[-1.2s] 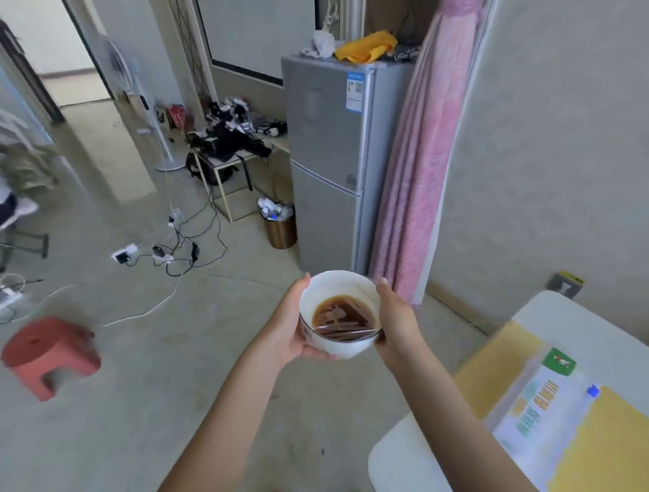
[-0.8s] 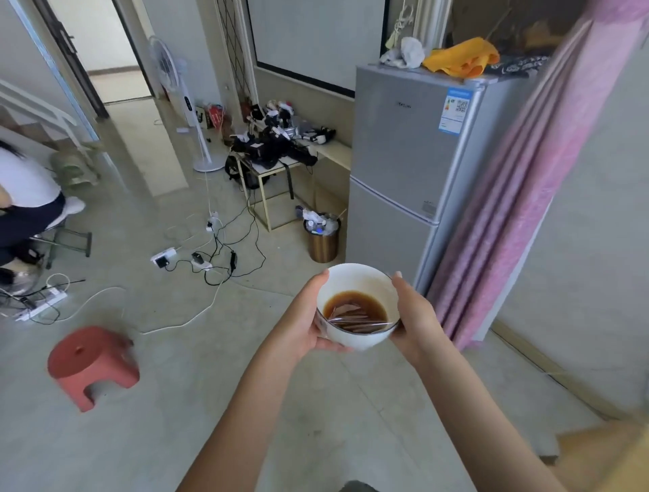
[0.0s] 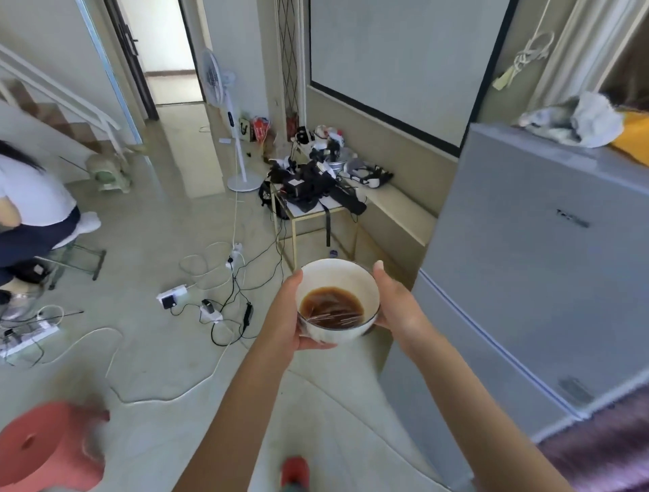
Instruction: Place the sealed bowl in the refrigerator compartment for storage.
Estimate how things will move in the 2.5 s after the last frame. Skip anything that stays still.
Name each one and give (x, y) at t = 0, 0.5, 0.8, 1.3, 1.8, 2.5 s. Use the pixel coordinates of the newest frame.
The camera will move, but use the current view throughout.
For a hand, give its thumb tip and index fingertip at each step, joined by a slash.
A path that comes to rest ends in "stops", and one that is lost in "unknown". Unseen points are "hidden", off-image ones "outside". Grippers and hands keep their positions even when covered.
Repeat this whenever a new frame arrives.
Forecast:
white bowl covered with plastic wrap: (337, 300) (352, 197) (376, 184) (395, 175) (382, 176) (369, 211)
silver upper refrigerator door: (548, 269) (548, 269) (548, 269) (544, 281) (544, 286) (522, 318)
left hand: (305, 271)/(312, 284) (332, 167)/(338, 182) (361, 159)/(367, 172) (391, 154)/(391, 166) (386, 157)/(385, 168) (378, 188)/(378, 206)
right hand: (377, 259)/(352, 283) (400, 176)/(396, 182) (431, 192)/(429, 196) (435, 214)/(447, 210) (411, 229)/(424, 227) (376, 281)/(393, 277)

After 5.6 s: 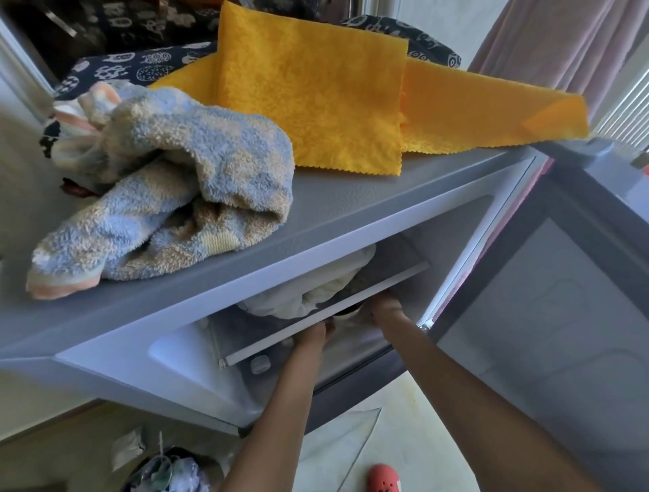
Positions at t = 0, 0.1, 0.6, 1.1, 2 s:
silver upper refrigerator door: (558, 325) (558, 325) (558, 325) hidden outside
left hand: (318, 311)/(318, 309) (318, 313)/(323, 313) (436, 361)/(454, 353) unknown
right hand: (373, 297)/(379, 289) (378, 294)/(373, 288) (493, 381)/(472, 362) unknown

